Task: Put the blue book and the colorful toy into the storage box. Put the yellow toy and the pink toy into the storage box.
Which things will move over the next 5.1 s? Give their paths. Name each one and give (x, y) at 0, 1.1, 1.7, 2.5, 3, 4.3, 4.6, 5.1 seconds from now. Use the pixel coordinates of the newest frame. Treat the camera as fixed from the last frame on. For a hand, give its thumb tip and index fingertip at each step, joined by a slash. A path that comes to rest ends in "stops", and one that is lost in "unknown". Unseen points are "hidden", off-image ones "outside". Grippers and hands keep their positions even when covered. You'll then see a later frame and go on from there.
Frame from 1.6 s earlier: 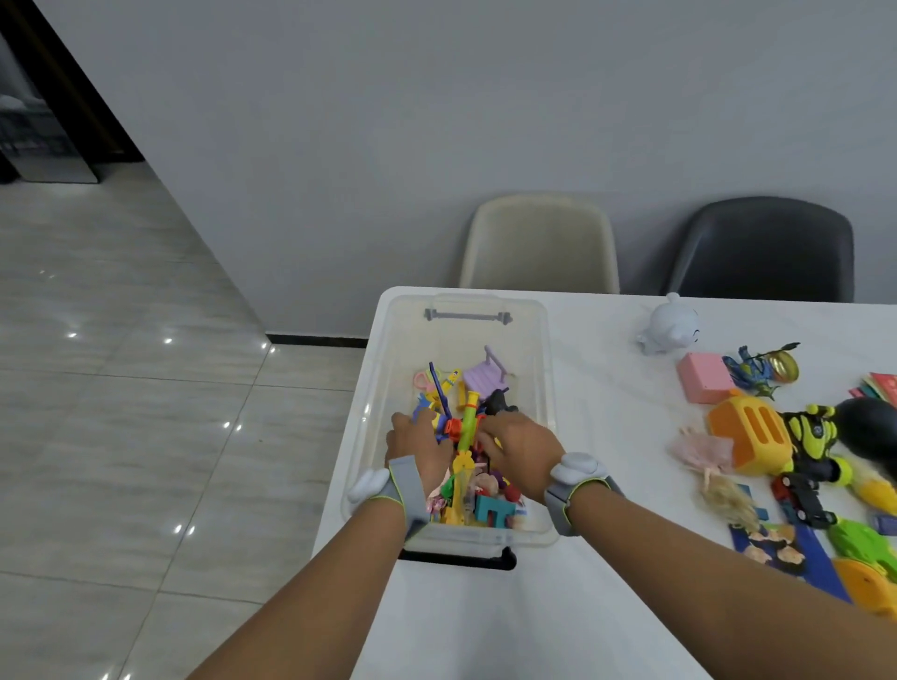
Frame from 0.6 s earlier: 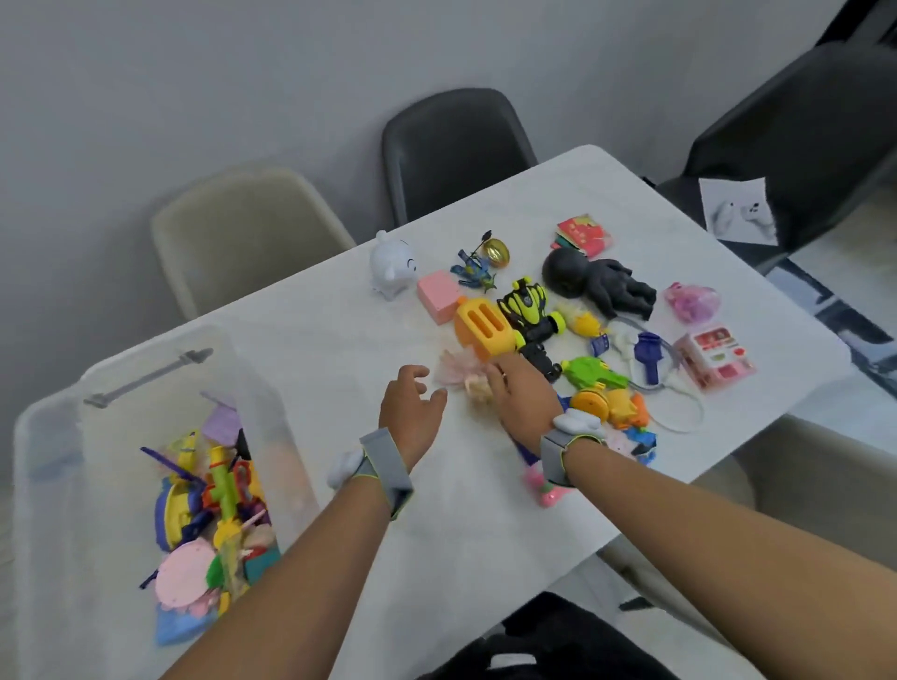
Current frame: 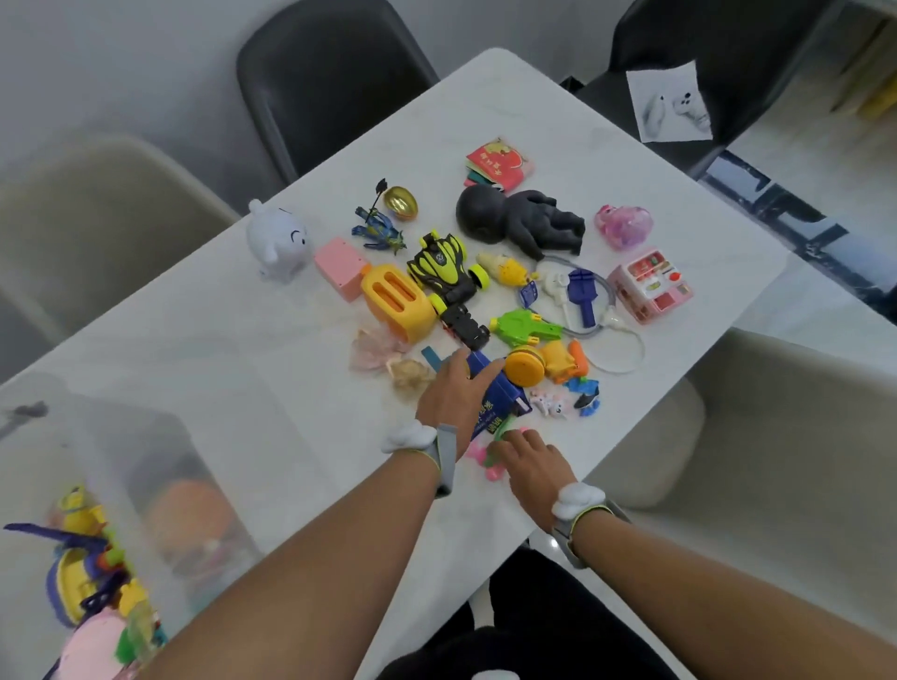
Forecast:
blue picture book: (496, 393) (358, 401) (354, 453) (239, 439) outside outside stops
pink, green and teal toy bunch: (491, 451) (463, 421) (429, 377) (277, 381) outside (163, 629) stops
left hand: (478, 397)/(491, 354) (332, 378)/(327, 375) (341, 427)/(318, 432) (208, 411)/(204, 418) outside outside (95, 482)/(93, 447) (323, 393)/(310, 366)
right hand: (515, 479)/(493, 450) (473, 431)/(476, 412) (431, 386)/(451, 375) (268, 390)/(303, 384) (0, 530)/(53, 502) (50, 520)/outside (162, 429)/(105, 438) (400, 330)/(387, 325)

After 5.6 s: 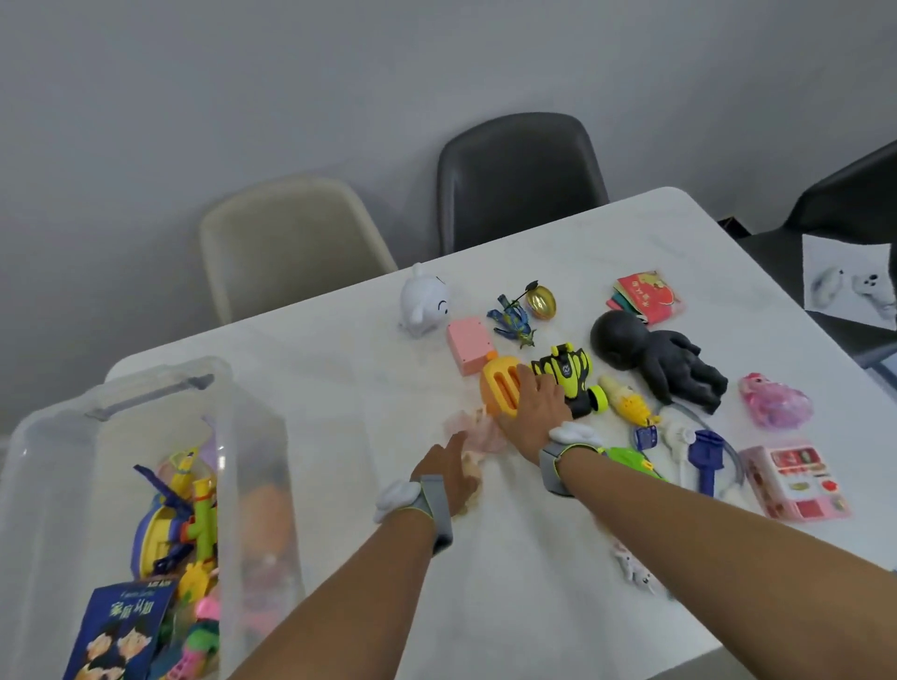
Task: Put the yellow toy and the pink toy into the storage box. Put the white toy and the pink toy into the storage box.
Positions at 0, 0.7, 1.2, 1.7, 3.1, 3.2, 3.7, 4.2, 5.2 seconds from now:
doll in pink dress: (474, 440) (468, 442) (390, 380) (176, 375) (115, 497) (116, 499) (122, 503) (128, 506) (128, 506)
yellow toy toaster: (503, 386) (498, 389) (464, 367) (273, 356) (172, 450) (185, 447) (162, 452) (174, 461) (174, 461)
left hand: (476, 475)/(464, 427) (466, 477)/(455, 466) (398, 420)/(377, 423) (186, 435)/(165, 420) (131, 529)/(117, 522) (137, 537)/(121, 522) (87, 500)/(96, 480) (193, 426)/(199, 407) (452, 310)/(412, 273)
right hand: (492, 408)/(521, 370) (495, 410)/(523, 359) (453, 386)/(497, 340) (228, 392)/(289, 319) (125, 500)/(134, 442) (134, 492)/(148, 439) (110, 471)/(131, 438) (193, 405)/(196, 374) (448, 344)/(468, 312)

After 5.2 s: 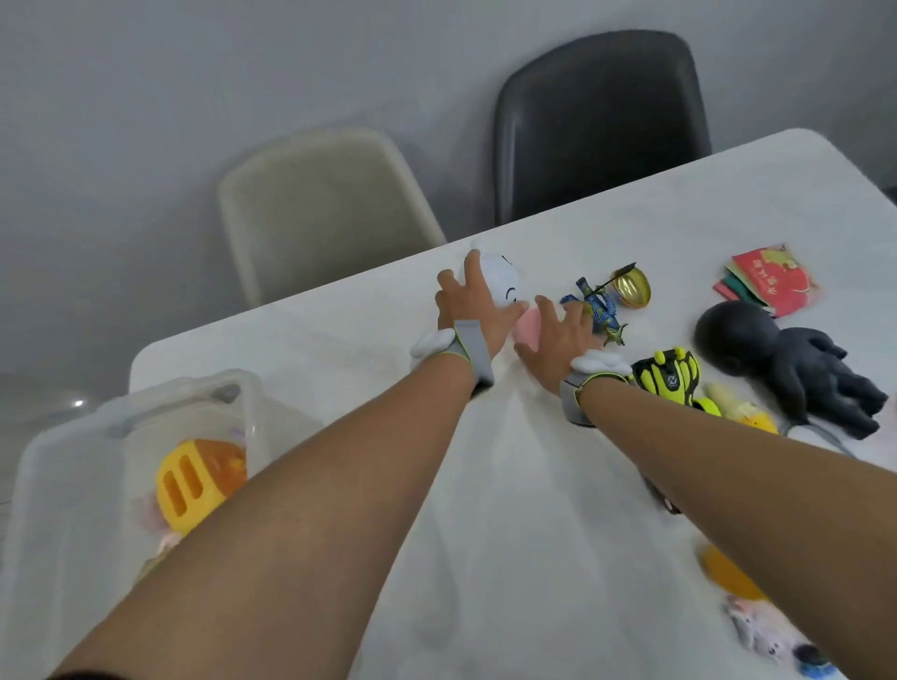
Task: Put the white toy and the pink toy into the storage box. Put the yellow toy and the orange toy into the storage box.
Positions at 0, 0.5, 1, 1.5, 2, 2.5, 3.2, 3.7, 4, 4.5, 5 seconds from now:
white rabbit toy: (495, 280) (492, 281) (430, 279) (110, 363) (4, 564) (124, 583) (171, 603) stops
pink block toy: (528, 329) (537, 340) (508, 358) (302, 418) (132, 581) (202, 605) (235, 613) stops
small blue toy figure: (814, 660) (814, 660) (814, 660) (814, 660) (814, 660) (814, 660) (814, 660) (814, 660) (814, 660) (814, 660) (839, 647)
left hand: (528, 303)/(475, 254) (522, 302)/(470, 241) (482, 318)/(381, 244) (142, 430)/outside outside (138, 650)/(56, 586) (78, 624)/(55, 590) (297, 543)/(278, 514) (577, 537)/(554, 490) outside/(809, 646) (783, 659)/(776, 632)
right hand: (518, 343)/(543, 302) (529, 361)/(547, 312) (483, 394)/(523, 326) (265, 474)/(305, 376) (58, 644)/(115, 535) (166, 664)/(178, 585) (150, 604)/(153, 546) (296, 555)/(329, 480) (585, 545)/(614, 478) (879, 644)/(894, 628) (802, 649)/(845, 615)

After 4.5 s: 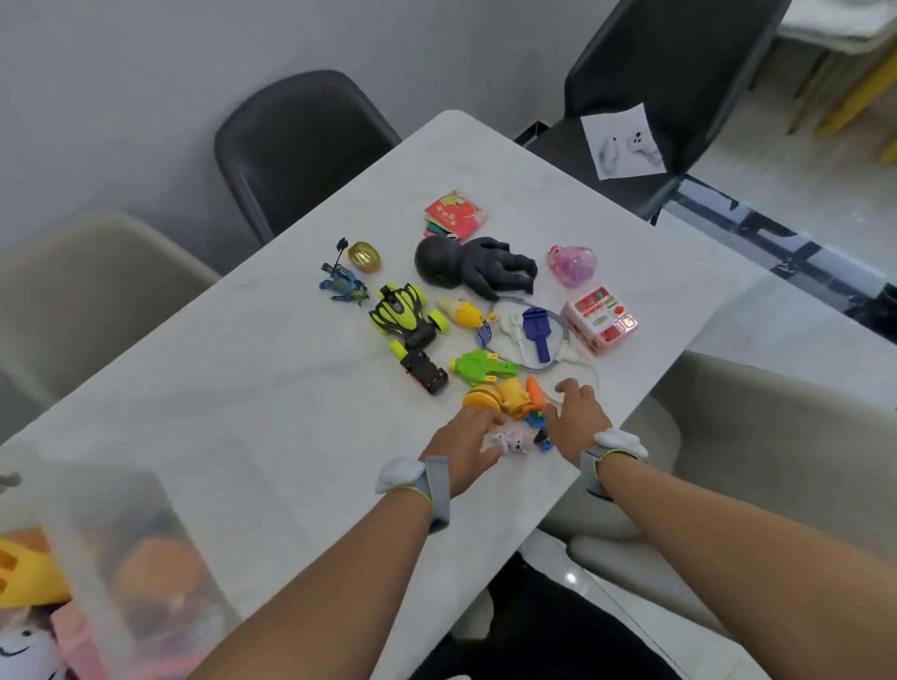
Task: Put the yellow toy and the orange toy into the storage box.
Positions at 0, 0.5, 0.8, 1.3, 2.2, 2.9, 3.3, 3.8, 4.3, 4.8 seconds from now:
small white and pink animal figure: (510, 442) (509, 448) (509, 452) (514, 434) (517, 409) (498, 381) (484, 391) (454, 387) (360, 391) (57, 495)
small yellow toy: (513, 397) (513, 397) (513, 397) (513, 397) (499, 385) (477, 363) (464, 372) (433, 365) (329, 371) outside
small blue toy figure: (540, 429) (541, 419) (535, 421) (530, 422) (543, 415) (528, 388) (527, 367) (513, 379) (422, 358) (121, 448)
orange toy carrot: (535, 391) (535, 391) (535, 391) (535, 391) (535, 391) (535, 391) (514, 396) (504, 377) (414, 357) (138, 439)
left hand: (501, 449)/(500, 421) (518, 445)/(516, 432) (513, 452)/(494, 433) (516, 439)/(506, 418) (505, 396)/(510, 382) (492, 384)/(494, 366) (473, 395)/(479, 379) (441, 393)/(448, 374) (337, 407)/(348, 379) (12, 534)/(12, 498)
right hand: (549, 402)/(559, 390) (529, 434)/(547, 400) (531, 437)/(548, 416) (527, 430)/(541, 421) (542, 419)/(544, 418) (532, 390)/(513, 377) (508, 387)/(518, 369) (499, 378)/(509, 397) (406, 353)/(417, 378) (111, 442)/(141, 458)

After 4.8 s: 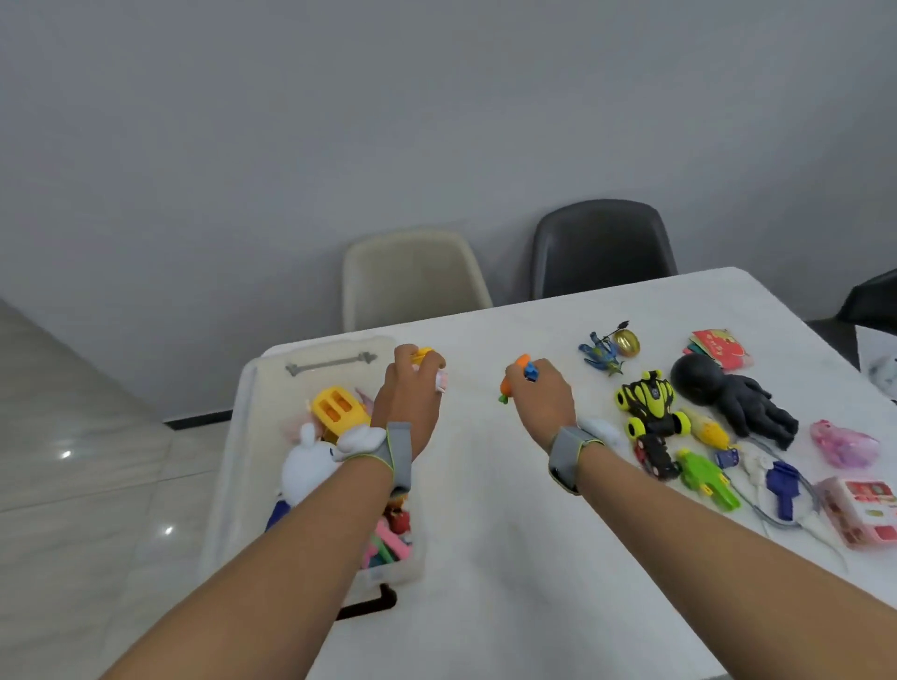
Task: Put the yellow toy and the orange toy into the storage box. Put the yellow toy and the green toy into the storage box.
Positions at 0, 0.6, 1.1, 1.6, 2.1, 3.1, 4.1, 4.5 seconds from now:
small white and pink animal figure: (440, 380) (335, 442) (357, 434) (376, 451) stops
small yellow toy: (423, 355) hidden hidden (397, 431) stops
small blue toy figure: (531, 372) (363, 433) hidden hidden hidden hidden hidden hidden
orange toy carrot: (514, 374) (337, 435) hidden hidden hidden hidden hidden hidden
yellow toy burger: (689, 520) (689, 520) (689, 520) (689, 520) (689, 520) (689, 520) (630, 493) (621, 470)
green toy water gun: (706, 477) (706, 477) (706, 477) (706, 477) (706, 477) (697, 467) (684, 468) (690, 434)
left hand: (429, 385)/(440, 365) (329, 454)/(335, 433) (354, 445)/(354, 423) (357, 464)/(353, 418) (411, 425)/(403, 391) (688, 494)/(669, 449) (641, 510)/(627, 476) (631, 485)/(618, 455)
right hand: (516, 366)/(517, 386) (350, 433)/(364, 430) (373, 442)/(371, 426) (371, 462)/(362, 408) (422, 419)/(425, 386) (702, 478)/(705, 457) (693, 485)/(707, 462) (687, 450)/(709, 411)

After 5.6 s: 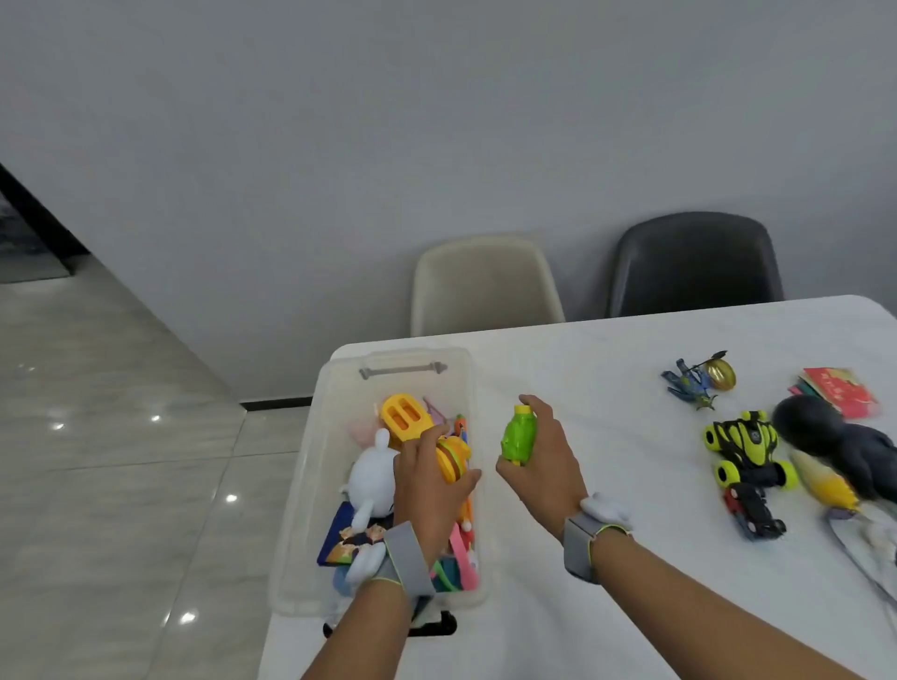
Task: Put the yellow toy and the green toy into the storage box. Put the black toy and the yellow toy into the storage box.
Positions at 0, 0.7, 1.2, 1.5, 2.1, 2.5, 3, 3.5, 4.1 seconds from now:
yellow toy burger: (451, 457) (410, 534) (395, 536) (387, 536) stops
green toy water gun: (519, 435) (442, 535) (453, 540) stops
yellow and black stunt car: (748, 449) (748, 449) (748, 449) (748, 449) (748, 449) (753, 447) (738, 449) (742, 460) (668, 418)
small black toy car: (753, 510) (753, 510) (753, 510) (753, 510) (753, 510) (742, 497) (765, 535) (799, 526) (738, 457)
left hand: (479, 468)/(448, 427) (427, 556)/(409, 508) (461, 486)/(454, 461) (519, 467)/(514, 441) (730, 470)/(715, 436) (806, 454)/(752, 406) (810, 462)/(755, 421) (786, 464)/(753, 434) (706, 424)/(669, 391)
right hand: (501, 462)/(518, 400) (412, 558)/(442, 500) (467, 472)/(469, 443) (562, 451)/(565, 421) (751, 501)/(768, 483) (742, 514)/(756, 485) (774, 542)/(781, 530) (805, 534)/(818, 519) (735, 460)/(751, 440)

